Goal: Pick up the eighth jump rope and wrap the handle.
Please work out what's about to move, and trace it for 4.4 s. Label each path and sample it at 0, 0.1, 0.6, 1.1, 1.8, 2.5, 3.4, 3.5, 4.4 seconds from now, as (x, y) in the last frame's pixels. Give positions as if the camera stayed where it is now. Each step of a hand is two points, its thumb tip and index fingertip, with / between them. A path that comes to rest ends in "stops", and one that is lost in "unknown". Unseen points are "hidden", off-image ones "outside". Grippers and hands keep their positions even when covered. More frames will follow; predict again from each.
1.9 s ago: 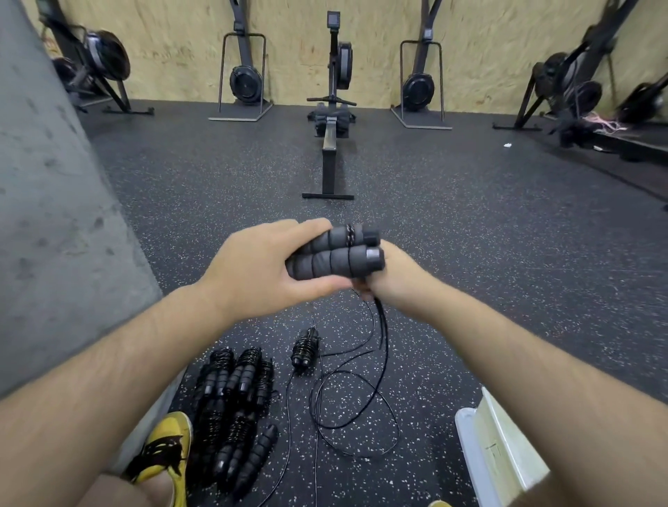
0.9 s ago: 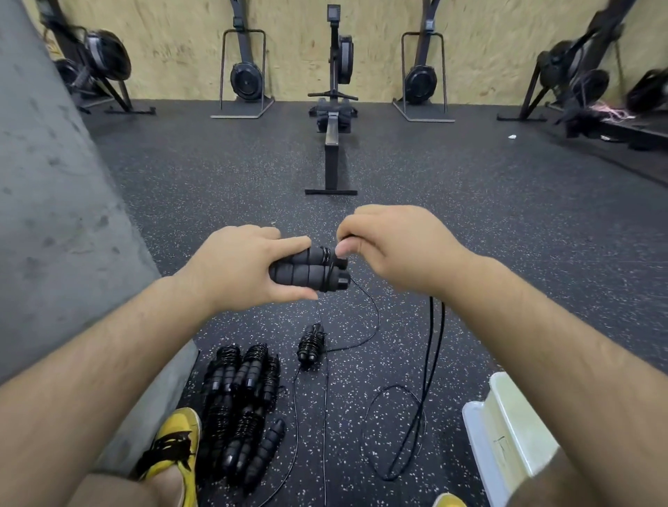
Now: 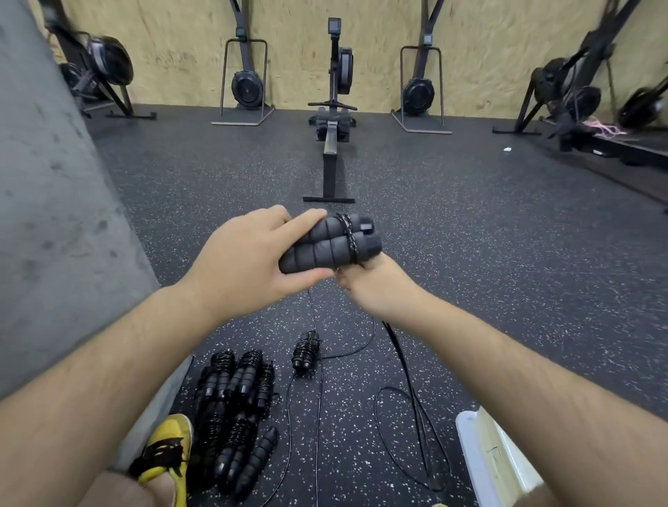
black jump rope with foam handles: (330, 244) (318, 234) (292, 243) (333, 291) (314, 234) (309, 275) (338, 253) (331, 243) (312, 281)
left hand: (328, 271)/(322, 213) (315, 260)/(307, 206) (289, 267)/(281, 225) (330, 311)/(335, 263) (311, 261)/(304, 210) (300, 294)/(309, 251) (328, 290)/(329, 235) (326, 279)/(321, 226) (294, 308)/(309, 261)
right hand: (346, 262)/(333, 275) (332, 254)/(327, 276) (322, 267)/(335, 290) (352, 245)/(354, 251) (319, 268)/(312, 285) (330, 256)/(334, 257) (350, 274)/(351, 292) (336, 269)/(335, 291) (324, 259)/(333, 261)

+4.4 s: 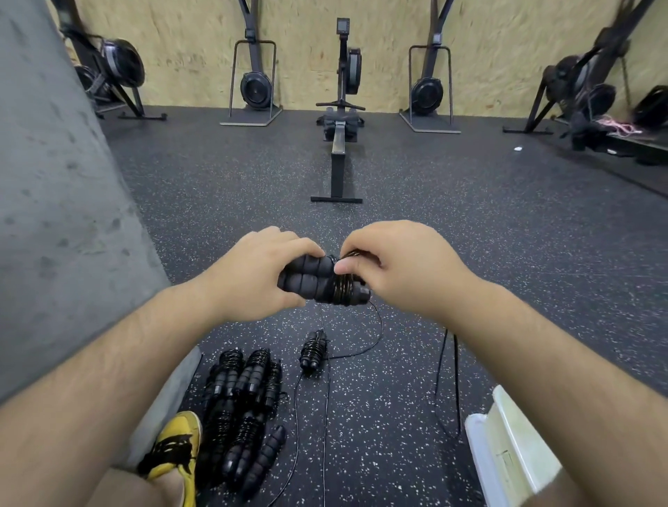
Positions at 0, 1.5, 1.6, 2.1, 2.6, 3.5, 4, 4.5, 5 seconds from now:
black jump rope with foam handles: (323, 280) (316, 267) (325, 276) (368, 295) (329, 253) (357, 304) (341, 223) (311, 194) (325, 206)
left hand: (304, 307)/(320, 260) (293, 289)/(307, 250) (300, 298)/(317, 258) (330, 324)/(348, 269) (300, 278)/(302, 239) (336, 329)/(335, 279) (346, 260)/(314, 228) (312, 220)/(298, 176) (321, 212)/(339, 184)
right hand: (335, 258)/(345, 260) (341, 252)/(361, 267) (349, 245)/(361, 257) (371, 250)/(365, 258) (315, 293)/(313, 317) (351, 240)/(348, 244) (334, 267)/(335, 274) (316, 246)/(316, 248) (319, 251)/(319, 214)

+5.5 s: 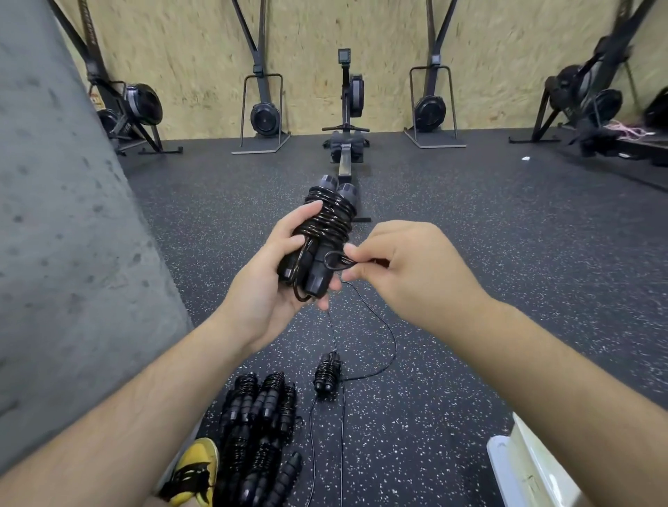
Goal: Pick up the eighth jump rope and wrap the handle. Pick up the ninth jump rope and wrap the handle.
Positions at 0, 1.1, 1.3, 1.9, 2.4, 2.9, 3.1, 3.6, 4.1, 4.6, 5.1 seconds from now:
black jump rope with foam handles: (322, 238) (324, 240) (312, 234) (305, 231) (314, 238) (297, 242) (285, 255) (249, 276) (216, 353) (241, 440) (273, 456)
left hand: (305, 242)/(329, 208) (311, 250)/(331, 216) (300, 241)/(320, 206) (295, 240)/(311, 205) (311, 244)/(324, 213) (296, 253)/(306, 217) (302, 267)/(291, 223) (249, 283)/(229, 264) (232, 374)/(229, 363) (250, 470)/(239, 460) (304, 478)/(306, 477)
right hand: (349, 258)/(351, 269) (322, 275)/(323, 262) (322, 270)/(316, 241) (320, 270)/(319, 251) (321, 261)/(318, 264) (318, 264)/(307, 262) (299, 250)/(302, 246) (266, 288)/(278, 274) (239, 371)/(243, 363) (261, 464)/(269, 452) (320, 476)/(317, 470)

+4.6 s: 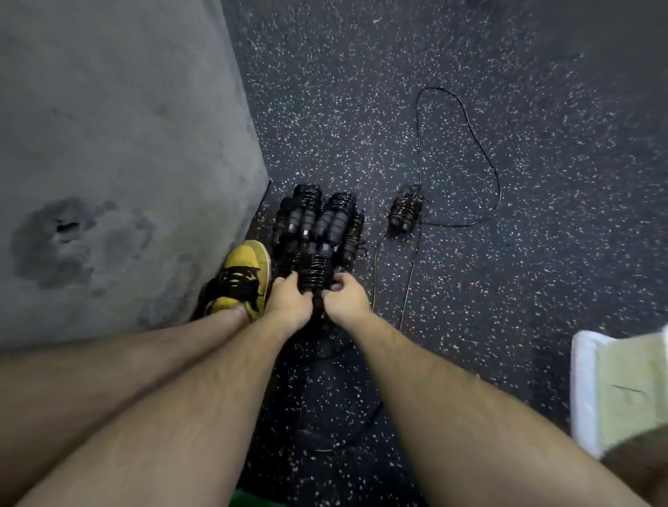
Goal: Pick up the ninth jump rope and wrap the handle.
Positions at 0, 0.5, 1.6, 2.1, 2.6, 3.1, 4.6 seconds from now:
black jump rope with foam handles: (315, 272) (462, 405) stops
black jump rope with foam handles: (390, 303) (390, 303) (421, 339) (468, 386) outside outside outside
left hand: (309, 292)/(295, 277) (371, 319)/(371, 316) (408, 348)/(409, 348) (505, 320)/(506, 326) outside outside outside
right hand: (324, 292)/(332, 280) (390, 322)/(383, 313) (407, 338)/(404, 345) (503, 296)/(498, 319) unknown

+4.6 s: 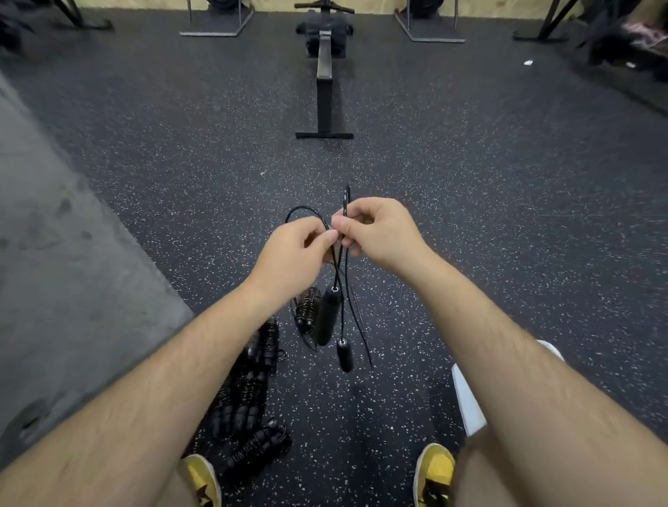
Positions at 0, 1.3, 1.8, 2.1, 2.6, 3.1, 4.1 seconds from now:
black jump rope with foam handles: (336, 329) (337, 314) (316, 322) (332, 310) (339, 321) (323, 294) (323, 283)
left hand: (332, 231)/(325, 251) (324, 221)/(330, 224) (314, 204)/(318, 193) (325, 239)/(337, 241) (344, 249)/(338, 255) (315, 201)/(314, 213) (344, 239)/(340, 242)
right hand: (338, 220)/(338, 228) (334, 220)/(331, 223) (316, 231)/(320, 237) (329, 206)/(331, 211) (349, 196)/(343, 194) (312, 248)/(318, 258) (331, 209)/(340, 225)

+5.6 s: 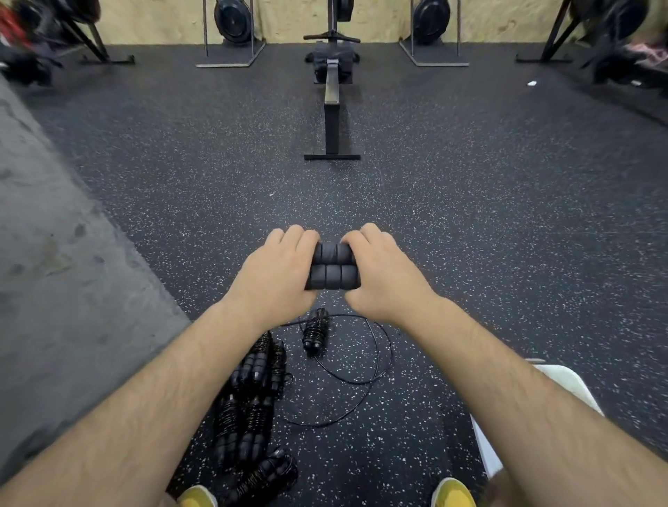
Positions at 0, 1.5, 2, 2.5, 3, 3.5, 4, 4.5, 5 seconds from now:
black jump rope with foam handles: (333, 266) (304, 250) (314, 244) (323, 251) (332, 279) (343, 254) (297, 230) (319, 272) (339, 273)
left hand: (309, 281)/(307, 251) (282, 268)/(280, 223) (317, 282)/(289, 216) (329, 275)/(318, 225) (338, 303)/(325, 259) (352, 288)/(335, 235) (307, 256)/(281, 217) (324, 297)/(310, 252) (347, 309)/(340, 256)
right hand: (353, 284)/(346, 252) (347, 253)/(349, 265) (325, 253)/(344, 246) (337, 253)/(346, 250) (364, 244)/(367, 251) (351, 255)/(348, 263) (326, 262)/(327, 284) (351, 257)/(357, 259) (363, 242)/(361, 253)

